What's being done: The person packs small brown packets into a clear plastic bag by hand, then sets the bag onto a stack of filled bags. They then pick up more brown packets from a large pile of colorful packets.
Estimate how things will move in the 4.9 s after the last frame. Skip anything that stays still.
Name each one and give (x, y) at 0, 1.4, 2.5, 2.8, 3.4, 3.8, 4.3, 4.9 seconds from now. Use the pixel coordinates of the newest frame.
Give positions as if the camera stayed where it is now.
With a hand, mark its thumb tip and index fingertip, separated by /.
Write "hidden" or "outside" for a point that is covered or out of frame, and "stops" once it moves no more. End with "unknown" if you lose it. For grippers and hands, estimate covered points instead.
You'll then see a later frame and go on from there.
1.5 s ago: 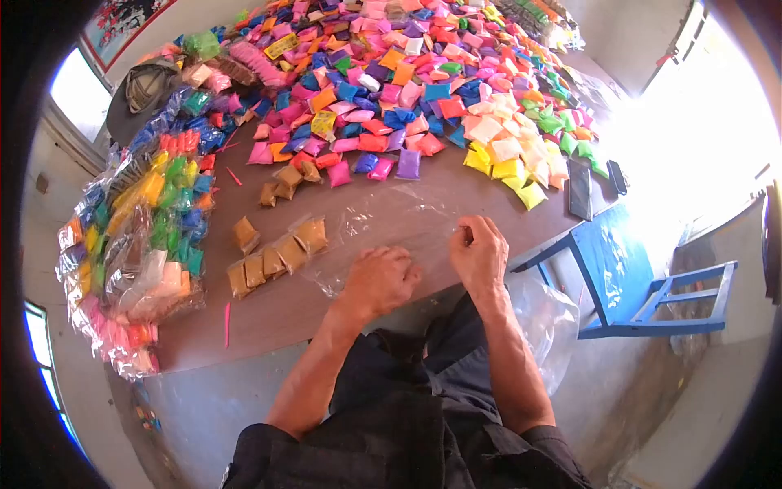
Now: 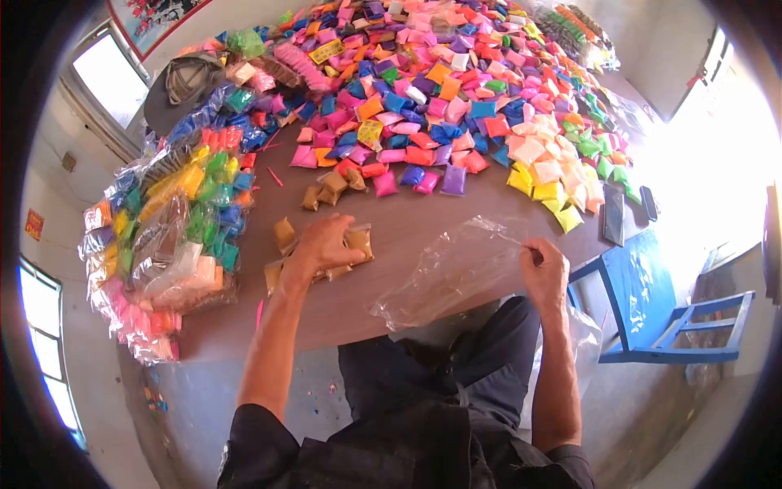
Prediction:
clear plastic bag: (450, 271) (436, 248) (440, 212) (441, 216) (442, 238) (455, 280) (462, 292) (467, 291)
brown packet bunch: (358, 242) (490, 260) (488, 231) (494, 242) (493, 254) (497, 256) (510, 254) (505, 256)
left hand: (359, 256)/(350, 222) (474, 267)/(494, 248) (463, 234)/(486, 223) (474, 244)/(495, 230) (487, 238)/(487, 228) (496, 237)/(491, 240) stops
right hand: (528, 252)/(528, 246) (516, 239)/(512, 234) (508, 242)/(500, 235) (512, 247)/(504, 237) (515, 248)/(512, 251) (522, 237)/(517, 239) (527, 251)/(523, 241) (501, 269)/(521, 268)

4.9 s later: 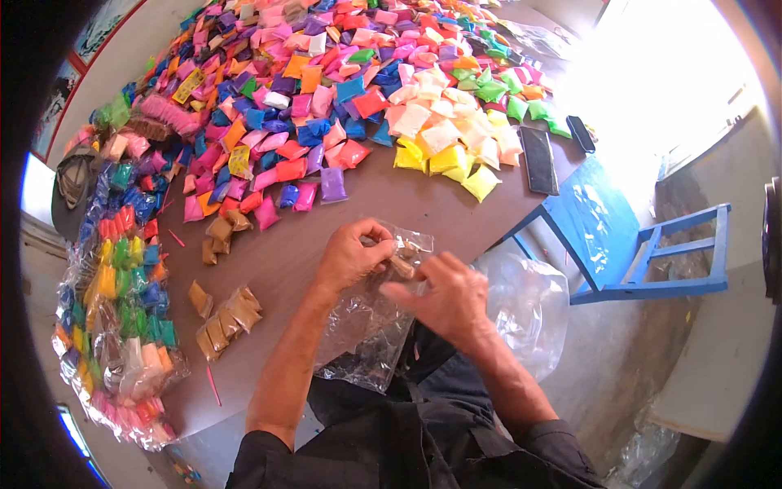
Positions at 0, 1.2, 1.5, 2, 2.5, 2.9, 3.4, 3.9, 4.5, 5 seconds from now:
clear plastic bag: (373, 312) (395, 314) (391, 313) (390, 312) (391, 318) (396, 322) (398, 325) (400, 330) stops
brown packet bunch: (403, 262) (426, 254) (425, 255) (416, 253) (418, 260) (424, 262) (420, 259) (419, 264) (434, 267) (435, 266)
left hand: (391, 241)/(389, 241) (412, 243)/(405, 239) (415, 246)/(409, 242) (398, 258)/(386, 242) (405, 270)/(405, 252) (412, 261)/(408, 257) (413, 266)/(403, 258) (415, 273)/(406, 243) (419, 274)/(414, 252) (421, 275)/(411, 252)
right hand: (395, 285)/(422, 274) (452, 249)/(453, 243) (441, 245)/(438, 235) (431, 247)/(431, 231) (432, 249)/(432, 235) (435, 242)/(431, 235) (436, 249)/(430, 235) (434, 265)/(432, 238) (438, 337)/(437, 345) (452, 296)/(469, 262)

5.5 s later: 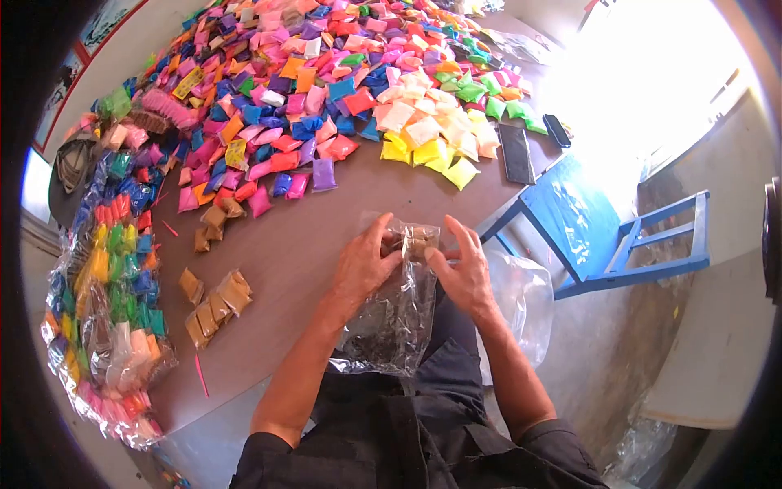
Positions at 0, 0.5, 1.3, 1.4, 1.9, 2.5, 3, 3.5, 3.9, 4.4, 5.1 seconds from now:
clear plastic bag: (391, 303) (385, 299) (385, 293) (386, 292) (383, 292) (384, 294) (387, 287) (356, 282) (340, 280) (351, 275) (354, 266)
brown packet bunch: (418, 242) (412, 239) (419, 239) (419, 238) (419, 238) (418, 237) (419, 237) (405, 242) (389, 251) (397, 245) (402, 235)
left hand: (403, 253)/(390, 220) (392, 245)/(389, 218) (411, 231)/(401, 221) (411, 230)/(401, 220) (410, 232)/(401, 222) (413, 228)/(401, 220) (376, 234)/(363, 225) (308, 297)/(295, 277) (297, 279)/(287, 261) (340, 285)/(343, 270) (366, 312)/(368, 273)
right hand: (433, 252)/(450, 218) (421, 251)/(433, 222) (432, 242)/(438, 221) (434, 236)/(437, 220) (443, 213)/(442, 216) (481, 244)/(484, 249) (435, 268)/(434, 267) (371, 302)/(365, 314) (387, 312)/(391, 307) (406, 258)/(416, 228) (401, 249)/(418, 220)

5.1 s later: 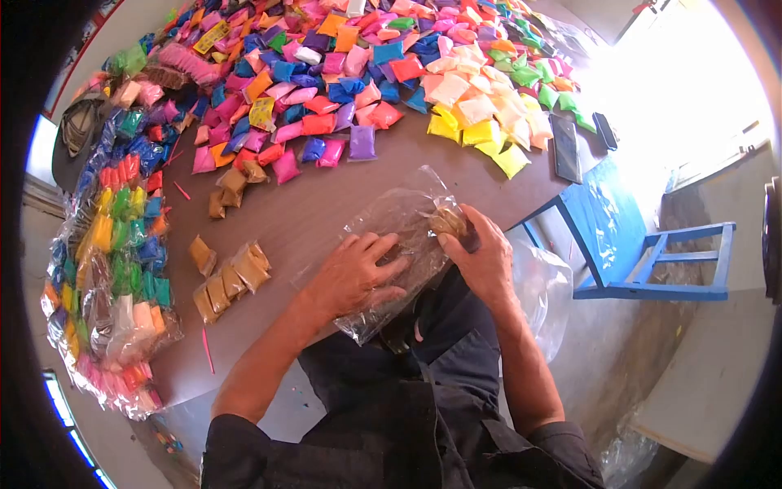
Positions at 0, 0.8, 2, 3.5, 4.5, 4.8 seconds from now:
clear plastic bag: (391, 251) (377, 254) (394, 263) (407, 296) (352, 260) (361, 266)
brown packet bunch: (447, 221) (446, 225) (450, 225) (449, 235) (417, 220) (419, 224)
brown packet bunch: (252, 267) (253, 264) (416, 240) (434, 251) (395, 236) (403, 240)
left hand: (398, 301)/(406, 259) (246, 262)/(230, 235) (417, 266)/(421, 239) (435, 265)/(430, 239) (389, 222)/(387, 209) (404, 227)/(402, 217)
right hand: (446, 237)/(466, 207) (447, 239)/(467, 208) (451, 246)/(466, 212) (464, 229)/(460, 216) (421, 246)/(442, 206) (415, 256)/(432, 212)

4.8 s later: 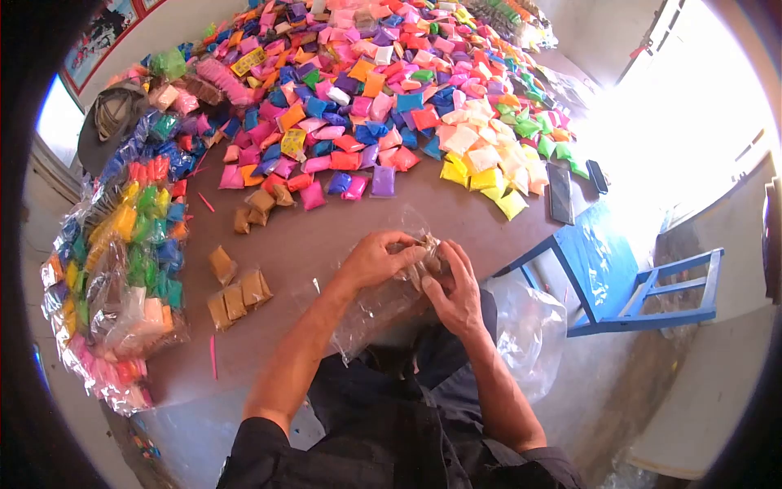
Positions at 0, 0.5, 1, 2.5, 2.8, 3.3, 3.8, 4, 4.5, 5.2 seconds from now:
clear plastic bag: (379, 287) (392, 291) (383, 290) (368, 290) (382, 298) (383, 291) (383, 297) (374, 305) stops
brown packet bunch: (254, 287) (254, 287) (254, 287) (341, 266) (404, 288) stops
brown packet bunch: (219, 311) (219, 311) (219, 311) (219, 311) (219, 311) (219, 311) (219, 311) (219, 311) (220, 312) (210, 334)
left hand: (419, 254)/(417, 247) (413, 258)/(410, 250) (394, 261)/(392, 247) (332, 280)/(337, 258) (388, 298)/(401, 278) (394, 293)/(393, 257) (393, 294)/(394, 261) (366, 289)/(362, 256) (217, 304)/(213, 292) (205, 330)/(199, 316)
right hand: (427, 280)/(443, 244) (420, 289)/(442, 246) (416, 289)/(441, 246) (425, 288)/(441, 248) (433, 294)/(441, 250) (425, 298)/(440, 249) (418, 305)/(438, 250) stops

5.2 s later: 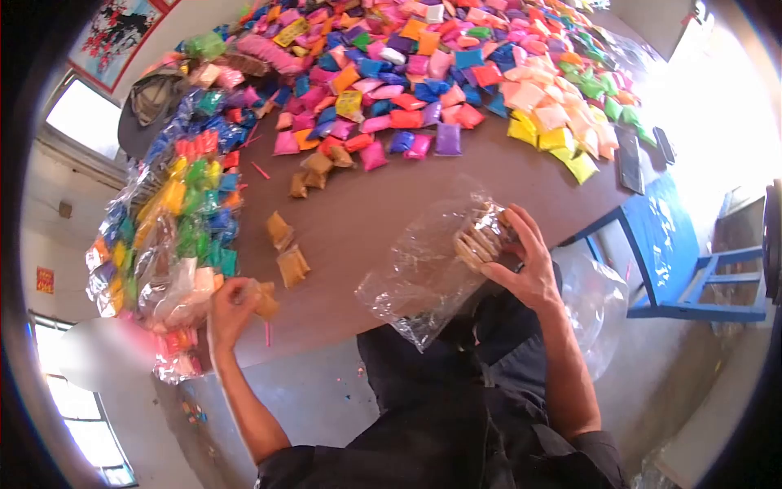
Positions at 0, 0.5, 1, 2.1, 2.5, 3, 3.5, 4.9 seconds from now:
brown packet bunch: (263, 301) (437, 264) (458, 272) (454, 274) (453, 276) (456, 275) (456, 274) (450, 274)
brown packet bunch: (293, 265) (293, 265) (293, 265) (294, 266) (304, 279) (307, 276) (311, 279) (400, 270)
left hand: (258, 297)/(252, 283) (431, 266)/(432, 249) (439, 275)/(448, 253) (283, 254)/(268, 244) (300, 271)/(283, 262) (305, 269)/(288, 261) (308, 274)/(301, 259) (382, 262)/(381, 260)

